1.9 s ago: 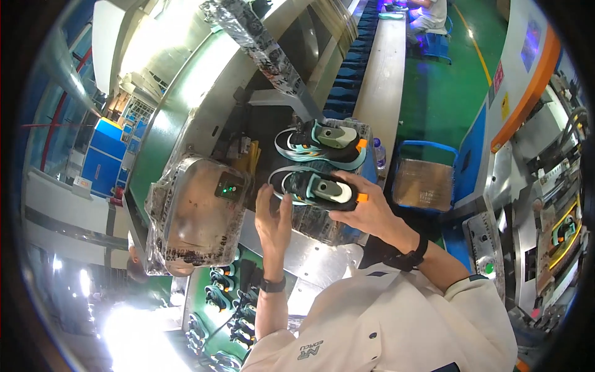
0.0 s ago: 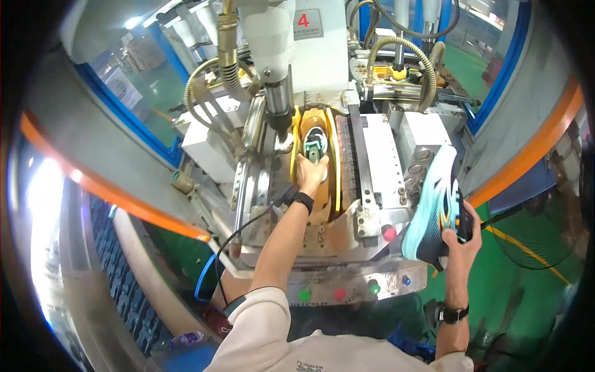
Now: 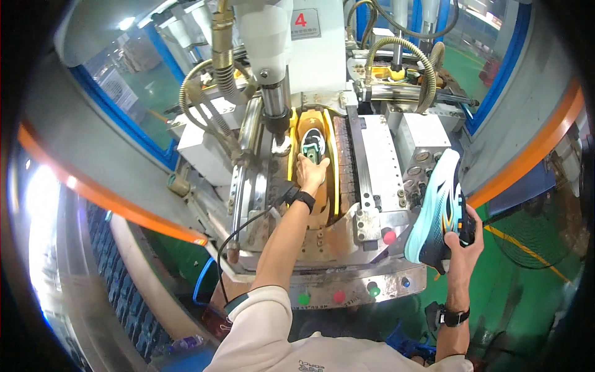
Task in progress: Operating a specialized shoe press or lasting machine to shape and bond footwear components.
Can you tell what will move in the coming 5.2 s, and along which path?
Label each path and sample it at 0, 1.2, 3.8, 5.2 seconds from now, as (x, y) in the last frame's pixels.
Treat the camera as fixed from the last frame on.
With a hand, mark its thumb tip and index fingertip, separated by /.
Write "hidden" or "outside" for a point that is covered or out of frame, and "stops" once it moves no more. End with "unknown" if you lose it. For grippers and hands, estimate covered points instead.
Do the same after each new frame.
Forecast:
black and turquoise sneaker: (439, 212) (297, 178) hidden hidden
black and turquoise sneaker: outside outside outside (507, 173)
black and turquoise sneaker: (312, 149) (235, 341) hidden hidden
left hand: (320, 160)/(300, 157) (249, 357)/(245, 349) outside (426, 142)/(402, 137)
right hand: (450, 232)/(463, 206) (288, 251)/(282, 247) outside (515, 178)/(518, 168)

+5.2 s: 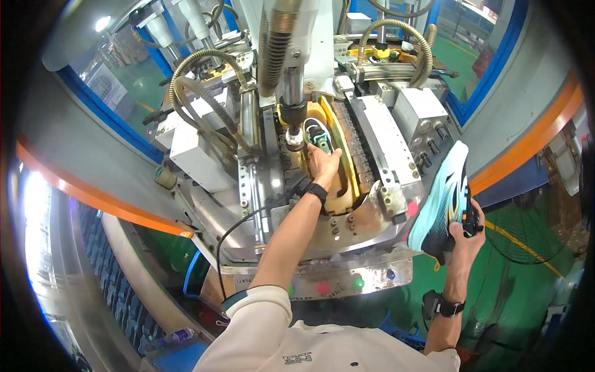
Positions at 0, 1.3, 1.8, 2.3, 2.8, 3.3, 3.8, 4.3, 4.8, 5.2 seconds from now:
black and turquoise sneaker: (446, 205) (306, 153) (306, 153) hidden hidden hidden hidden hidden hidden hidden
black and turquoise sneaker: (319, 138) (239, 354) outside outside outside hidden hidden hidden hidden hidden
black and turquoise sneaker: hidden hidden hidden hidden hidden hidden hidden (368, 282) (489, 158) (468, 109)
black and turquoise sneaker: hidden hidden hidden hidden hidden hidden hidden (476, 137) (386, 107) (381, 115)
left hand: (336, 152)/(308, 146) (257, 369)/(254, 361) outside outside outside outside outside (372, 320)/(339, 285) (393, 124)/(364, 118) (380, 126)/(368, 126)
right hand: (453, 220)/(467, 199) (284, 279)/(279, 277) (287, 265)/(282, 262) unknown

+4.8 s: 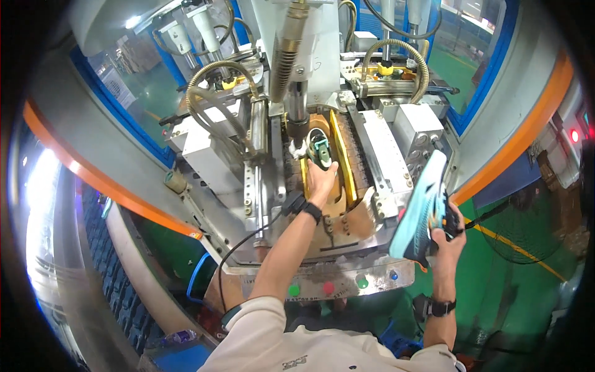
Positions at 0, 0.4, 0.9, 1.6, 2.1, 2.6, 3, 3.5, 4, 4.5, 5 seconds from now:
black and turquoise sneaker: (423, 209) (413, 149) (318, 156) (302, 169) (302, 169) (302, 169) (302, 169) (302, 169) hidden hidden hidden
black and turquoise sneaker: (320, 150) (313, 158) (214, 284) outside outside outside outside outside outside outside outside
left hand: (334, 165)/(309, 158) (320, 166)/(312, 165) (228, 324)/(222, 309) outside outside outside outside outside outside outside outside
right hand: (435, 228)/(448, 204) (425, 154)/(434, 137) (312, 146)/(323, 137) (291, 279)/(286, 276) (293, 264)/(289, 261) (286, 262)/(284, 258) (287, 274)/(286, 270) (246, 275)/(242, 271) unknown

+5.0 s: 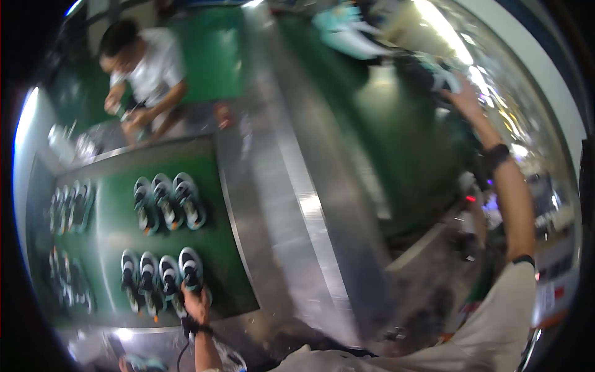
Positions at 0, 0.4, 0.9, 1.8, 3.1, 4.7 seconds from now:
black and turquoise sneaker: (192, 272) (211, 283) stops
black and turquoise sneaker: (432, 76) (518, 139) outside hidden outside hidden
black and turquoise sneaker: hidden hidden hidden outside outside (240, 360)
left hand: (203, 288)/(187, 277) (252, 301)/(248, 287) outside outside outside (241, 367)/(232, 360)
right hand: (445, 90)/(454, 71) (547, 154)/(544, 140) (495, 367)/(497, 358) unknown

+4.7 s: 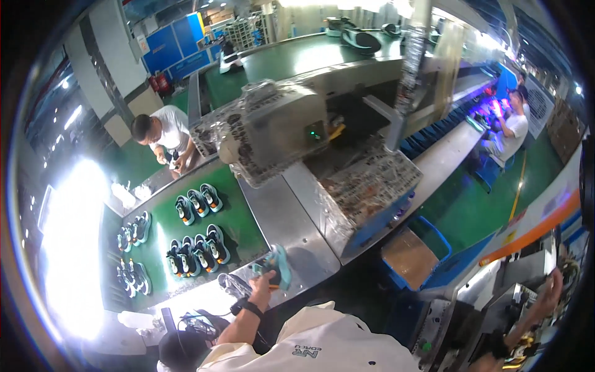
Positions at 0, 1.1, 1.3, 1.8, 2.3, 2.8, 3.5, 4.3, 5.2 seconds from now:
black and turquoise sneaker: (230, 58) (230, 58) (254, 56) (321, 50) (394, 186) (380, 180) (492, 318) hidden (508, 363)
black and turquoise sneaker: hidden hidden hidden hidden (503, 366) (503, 366) (503, 366) (510, 365) (481, 287)
left hand: (273, 272)/(268, 270) (241, 66)/(227, 71) (253, 65)/(249, 62) (301, 66)/(296, 45) (364, 196)/(375, 165) (373, 202)/(379, 170) (477, 310)/(480, 305) (494, 366)/(502, 354) (431, 291)/(431, 283)
right hand: (550, 280)/(556, 272) (421, 180)/(429, 171) (415, 176)/(422, 166) (408, 171)/(419, 163) (435, 157)/(418, 149) (380, 198)/(383, 172) (471, 337)/(494, 326) unknown

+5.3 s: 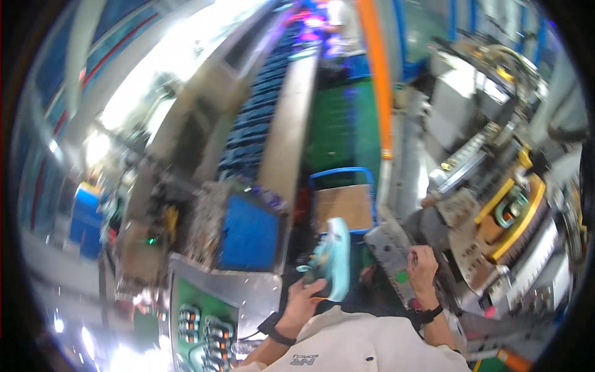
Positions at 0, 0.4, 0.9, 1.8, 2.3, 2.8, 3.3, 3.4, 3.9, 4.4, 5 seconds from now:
black and turquoise sneaker: (328, 259) (267, 313) (189, 311) (122, 295) stops
black and turquoise sneaker: hidden hidden (102, 247) (97, 249) (129, 235) (394, 332) (538, 334) hidden hidden (542, 233) (549, 245)
black and turquoise sneaker: hidden hidden hidden hidden hidden hidden hidden hidden (571, 266) (460, 303) outside
left hand: (322, 282)/(321, 274) (300, 314)/(301, 308) (231, 307)/(230, 305) (228, 294)/(234, 290) (153, 260)/(181, 242) (354, 332)/(391, 309) (544, 280)/(538, 256) (547, 262)/(539, 235) (542, 256)/(541, 253) (418, 335)/(416, 307) outside/(376, 364)
right hand: (413, 255)/(414, 250) (404, 253)/(405, 248) (157, 197)/(143, 196) (106, 235)/(96, 240) (98, 203)/(105, 190) (421, 371)/(444, 308) unknown

